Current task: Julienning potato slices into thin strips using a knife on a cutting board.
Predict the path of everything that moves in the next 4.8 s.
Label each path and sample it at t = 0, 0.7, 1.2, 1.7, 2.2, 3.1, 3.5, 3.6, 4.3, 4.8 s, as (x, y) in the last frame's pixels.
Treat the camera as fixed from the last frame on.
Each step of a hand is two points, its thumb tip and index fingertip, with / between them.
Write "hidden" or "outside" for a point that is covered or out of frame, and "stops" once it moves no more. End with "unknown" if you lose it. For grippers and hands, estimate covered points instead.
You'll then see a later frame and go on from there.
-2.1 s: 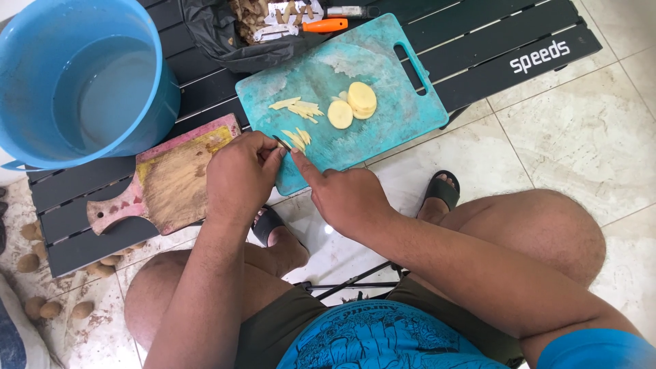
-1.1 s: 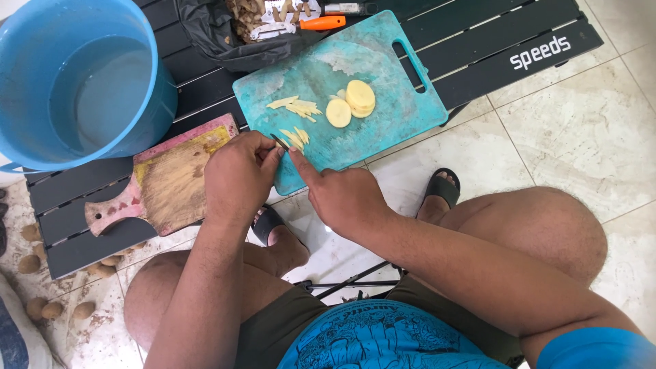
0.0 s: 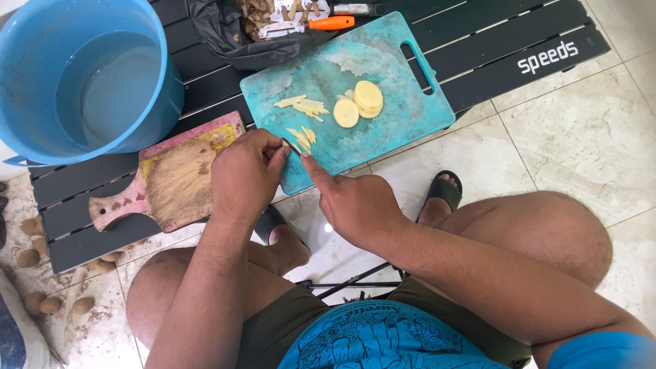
right hand: (328, 189)/(310, 154) (329, 191)/(311, 155) (329, 192)/(312, 155) (327, 190)/(309, 156) (324, 185)/(309, 153) (318, 182)/(299, 147) (324, 186)/(309, 157) (324, 186)/(308, 156) (319, 181)/(304, 150) (324, 176)/(307, 144)

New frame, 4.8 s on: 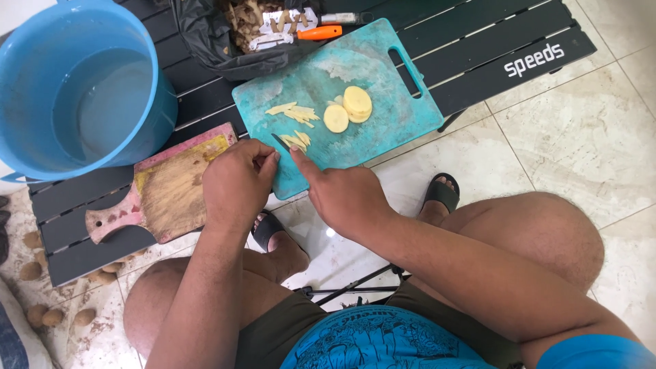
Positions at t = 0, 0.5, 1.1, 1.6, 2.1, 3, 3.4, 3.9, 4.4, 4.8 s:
small knife with orange handle: (285, 145) (285, 154) (286, 153) (297, 146) (317, 144) (321, 143) (326, 156) (313, 164) (326, 146) (326, 151)
bunch of thin potato strips: (297, 140) (297, 140) (297, 140) (298, 145) (300, 139) (301, 132) (302, 131) (304, 129) (304, 125) (307, 133)
round potato slice: (336, 118) (336, 118) (336, 118) (336, 118) (336, 118) (336, 118) (333, 116) (311, 99) (305, 97) (301, 100)
round potato slice: hidden hidden hidden hidden hidden hidden hidden hidden (320, 102) (310, 121)
left hand: (273, 161)/(272, 160) (274, 161)/(272, 161) (273, 161)/(271, 161) (277, 158)/(276, 157) (292, 150)/(300, 129) (285, 139)/(291, 122) (331, 121)/(324, 103) (307, 97)/(302, 91) (306, 96)/(301, 87) (294, 100)/(291, 94)
right hand: (316, 183)/(298, 152) (318, 192)/(301, 159) (316, 192)/(301, 163) (329, 184)/(312, 151) (334, 160)/(327, 143) (339, 156)/(350, 160) (334, 163)/(345, 165) (331, 174)/(339, 167) (341, 157)/(353, 157) (342, 159)/(353, 159)

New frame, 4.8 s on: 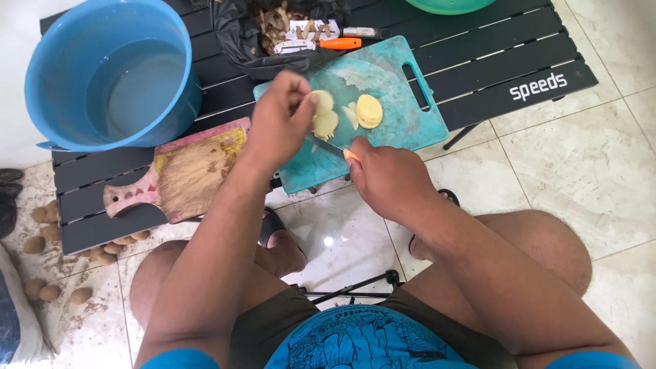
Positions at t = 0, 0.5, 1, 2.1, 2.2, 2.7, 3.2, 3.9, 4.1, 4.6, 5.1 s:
small knife with orange handle: (338, 152) (346, 143) (355, 143) (314, 146) (314, 146) (314, 147) (309, 144) (310, 145) (311, 146) (311, 133) (310, 147)
bunch of thin potato strips: (321, 133) (317, 117) (312, 120) stops
round potato slice: (320, 101) (298, 104) (297, 146) stops
left hand: (313, 101)/(311, 95) (292, 101)/(288, 97) (295, 156)/(297, 136) (305, 162)/(294, 141) stops
right hand: (352, 160)/(363, 162) (360, 151)/(369, 155) (372, 154)/(382, 156) (342, 183)/(328, 152) (342, 182)/(329, 152) (341, 187)/(327, 155) (335, 183)/(321, 152) (336, 185)/(324, 153) (338, 185)/(324, 152) (335, 174)/(320, 140) (336, 185)/(322, 153)

